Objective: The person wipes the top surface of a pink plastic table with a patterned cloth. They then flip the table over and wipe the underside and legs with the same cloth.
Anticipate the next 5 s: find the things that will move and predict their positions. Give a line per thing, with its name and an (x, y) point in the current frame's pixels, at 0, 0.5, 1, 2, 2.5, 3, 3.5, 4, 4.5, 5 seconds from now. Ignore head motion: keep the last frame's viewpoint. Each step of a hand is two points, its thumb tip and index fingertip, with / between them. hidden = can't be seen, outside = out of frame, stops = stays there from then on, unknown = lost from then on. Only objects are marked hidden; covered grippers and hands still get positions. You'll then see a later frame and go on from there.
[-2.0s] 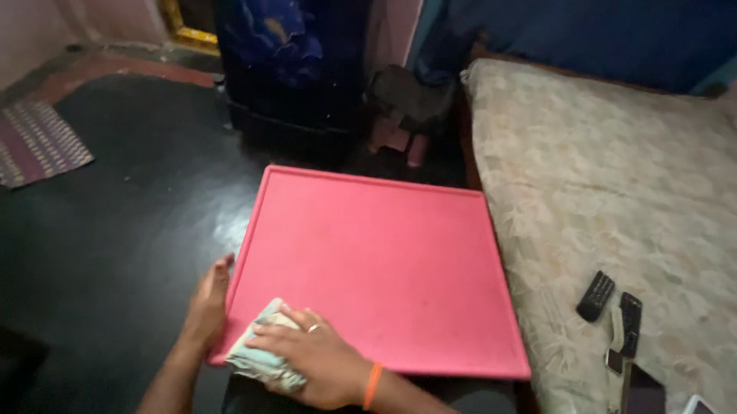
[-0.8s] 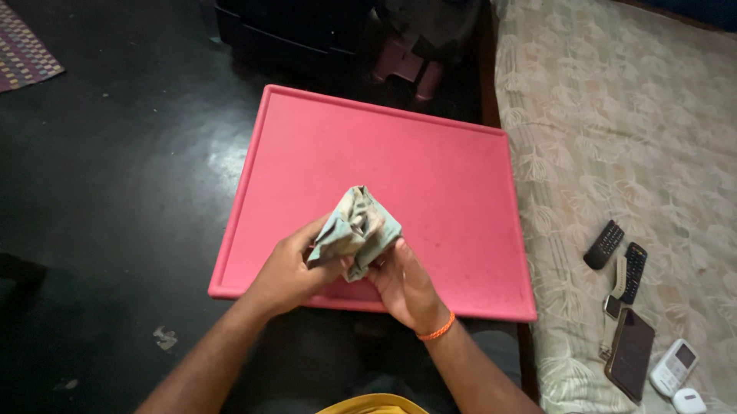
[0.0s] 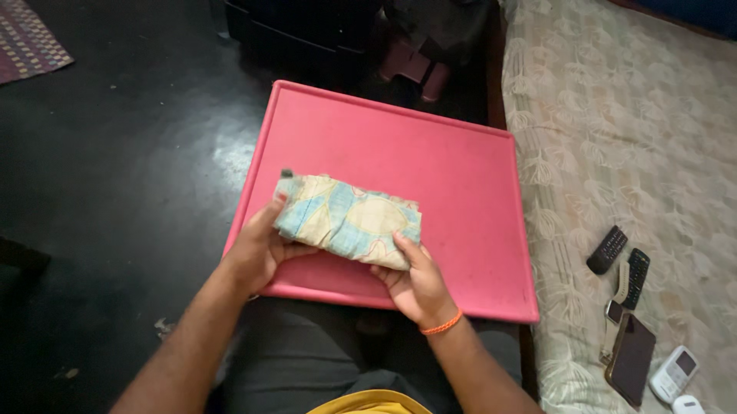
blue and cream patterned cloth: (348, 221) (347, 227) (349, 232) (324, 219) (333, 222) (331, 191) (337, 138) (339, 143) (344, 187) (361, 253)
left hand: (285, 199)/(310, 195) (315, 228)/(299, 184) (321, 204)/(313, 194) (336, 237)/(336, 193) (336, 238)/(334, 193) (331, 199)/(330, 159) (335, 146)/(338, 107) (332, 151)/(334, 114) (337, 197)/(338, 155) (344, 275)/(344, 215)
right hand: (401, 235)/(383, 224) (409, 237)/(417, 205) (400, 216)/(400, 209) (334, 236)/(346, 187) (335, 252)/(349, 198) (328, 211)/(343, 165) (334, 157)/(350, 115) (335, 161)/(350, 118) (338, 213)/(355, 162) (343, 309)/(355, 234)

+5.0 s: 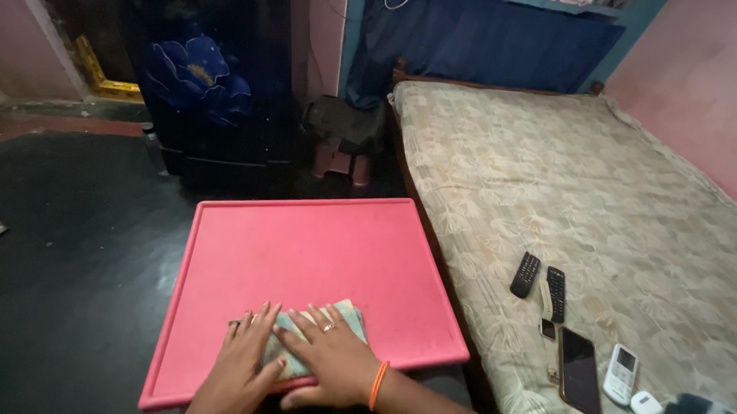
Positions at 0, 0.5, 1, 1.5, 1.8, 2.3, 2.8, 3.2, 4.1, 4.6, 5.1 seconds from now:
blue and cream patterned cloth: (297, 339) (299, 363) (312, 352) (290, 188) (297, 172) (304, 288) (323, 363) (320, 392) (317, 380) (319, 265) (321, 257)
pink plastic folding table: (306, 290) (306, 290) (306, 290) (288, 211) (292, 205) (297, 162) (304, 157) (311, 157) (312, 158) (316, 157) (321, 154)
left hand: (287, 366)/(276, 308) (257, 406)/(260, 320) (251, 378)/(256, 351) (237, 201)/(221, 191) (238, 186)/(223, 181) (244, 130)/(218, 130) (250, 104)/(228, 101) (254, 92)/(234, 86) (260, 93)/(240, 88) (263, 93)/(245, 80) (266, 86)/(248, 75)
right hand: (287, 401)/(286, 322) (303, 402)/(286, 340) (323, 352)/(302, 334) (305, 227)/(300, 178) (317, 195)/(314, 173) (355, 279)/(353, 267) (333, 358)/(331, 356) (324, 387)/(322, 380) (323, 376)/(322, 368) (342, 272)/(336, 257) (340, 256)/(341, 245)

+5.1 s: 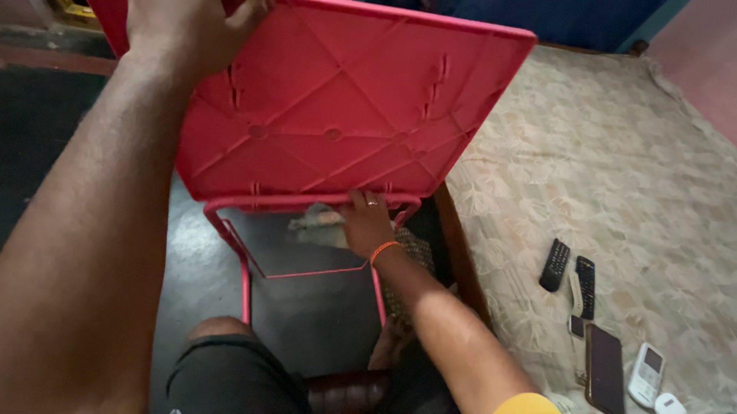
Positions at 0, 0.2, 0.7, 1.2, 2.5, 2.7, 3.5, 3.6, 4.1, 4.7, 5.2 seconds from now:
blue and cream patterned cloth: (322, 227) (322, 237) (321, 252) (319, 253) (327, 243) (318, 241) (312, 252) (310, 252) (307, 255) (307, 249) (300, 243)
pink plastic folding table: (326, 106) (325, 117) (328, 128) (328, 131) (329, 122) stops
left hand: (257, 9)/outside (254, 12)/outside (255, 20)/(229, 17) (254, 27)/(228, 22) (238, 131)/(173, 78) (257, 227)/(202, 206) (301, 252)/(309, 257) (300, 250)/(311, 255) (293, 251)/(297, 246) (292, 248)/(297, 250) (283, 246)/(270, 236)
right hand: (343, 227)/(345, 214) (342, 235)/(342, 222) (344, 254)/(343, 236) (344, 256)/(342, 239) (343, 244)/(348, 232) (333, 246)/(339, 231) (330, 256)/(326, 240) (328, 256)/(324, 239) (323, 256)/(323, 243) (326, 250)/(348, 214) (307, 275)/(318, 225)

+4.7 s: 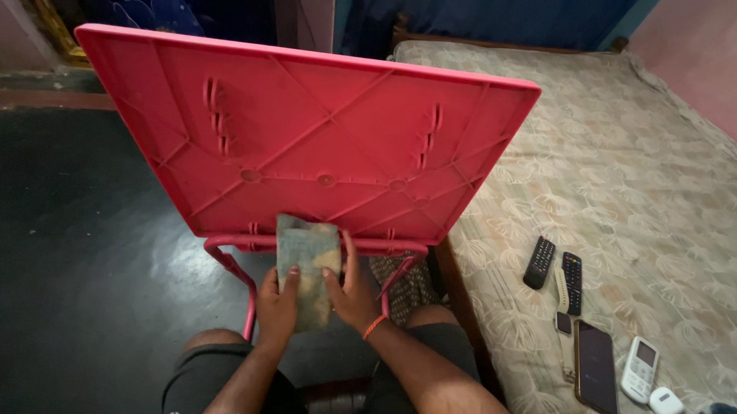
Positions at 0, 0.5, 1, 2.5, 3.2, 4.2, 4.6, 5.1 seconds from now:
blue and cream patterned cloth: (309, 270) (301, 266) (300, 268) (415, 134) (410, 162) (282, 125) (273, 136) (330, 305)
left hand: (293, 271)/(299, 271) (285, 269)/(271, 260) (281, 269)/(273, 260) (284, 267)/(297, 263) (285, 263)/(299, 259) (284, 265)/(299, 261) (282, 266)/(297, 260) (312, 273)/(275, 257)
right hand: (327, 271)/(346, 233) (310, 296)/(318, 247) (311, 298)/(310, 257) (403, 161)/(419, 134) (399, 189)/(412, 166) (298, 156)/(282, 107) (289, 172)/(271, 124) (340, 321)/(321, 276)

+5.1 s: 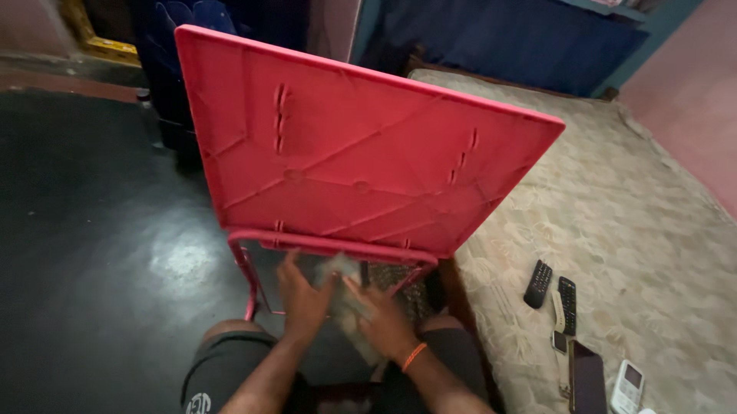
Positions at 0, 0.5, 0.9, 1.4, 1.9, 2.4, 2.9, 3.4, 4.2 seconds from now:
blue and cream patterned cloth: (349, 301) (336, 339) (349, 300) (320, 161) (303, 103) (315, 116) (322, 188) (337, 318) (335, 316)
left hand: (332, 271)/(296, 253) (345, 316)/(339, 303) (355, 314)/(346, 283) (314, 149)/(293, 122) (315, 96)/(323, 38) (341, 113)/(341, 54) (353, 176)/(332, 150) (333, 291)/(332, 281) (330, 300)/(328, 286)
right hand: (360, 316)/(346, 272) (355, 328)/(353, 304) (349, 296)/(344, 288) (363, 280)/(354, 283) (351, 283)/(345, 287) (347, 288)/(343, 291) (351, 284)/(350, 274) (342, 294)/(344, 276) (338, 310)/(342, 295)

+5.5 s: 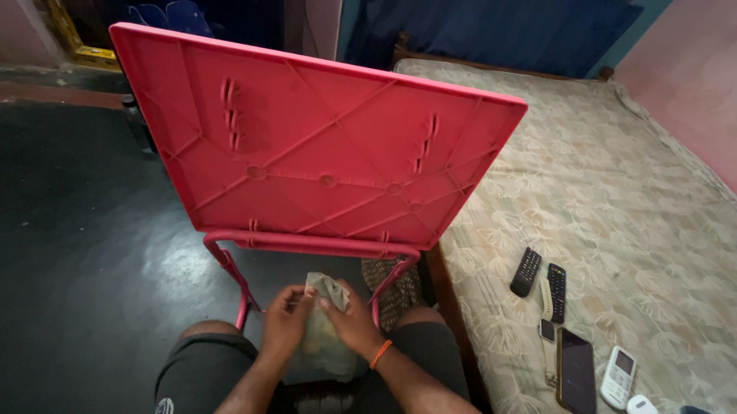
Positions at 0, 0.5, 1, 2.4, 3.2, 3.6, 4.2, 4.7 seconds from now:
blue and cream patterned cloth: (326, 324) (323, 331) (323, 333) (182, 101) (223, 181) (179, 187) (242, 246) (207, 213)
pink plastic folding table: (322, 147) (322, 147) (322, 147) (344, 142) (341, 140) (330, 142) (331, 145) (319, 145)
left hand: (311, 293)/(313, 292) (303, 290)/(306, 289) (299, 288)/(304, 286) (187, 199)/(192, 195) (174, 222)/(193, 201) (159, 236)/(187, 202) (165, 234)/(198, 198) (161, 237)/(193, 201)
right hand: (321, 301)/(319, 291) (318, 305)/(316, 295) (313, 308)/(313, 297) (187, 119)/(176, 84) (174, 202)/(171, 192) (168, 205)/(152, 182) (245, 251)/(231, 230) (216, 214)/(199, 192)

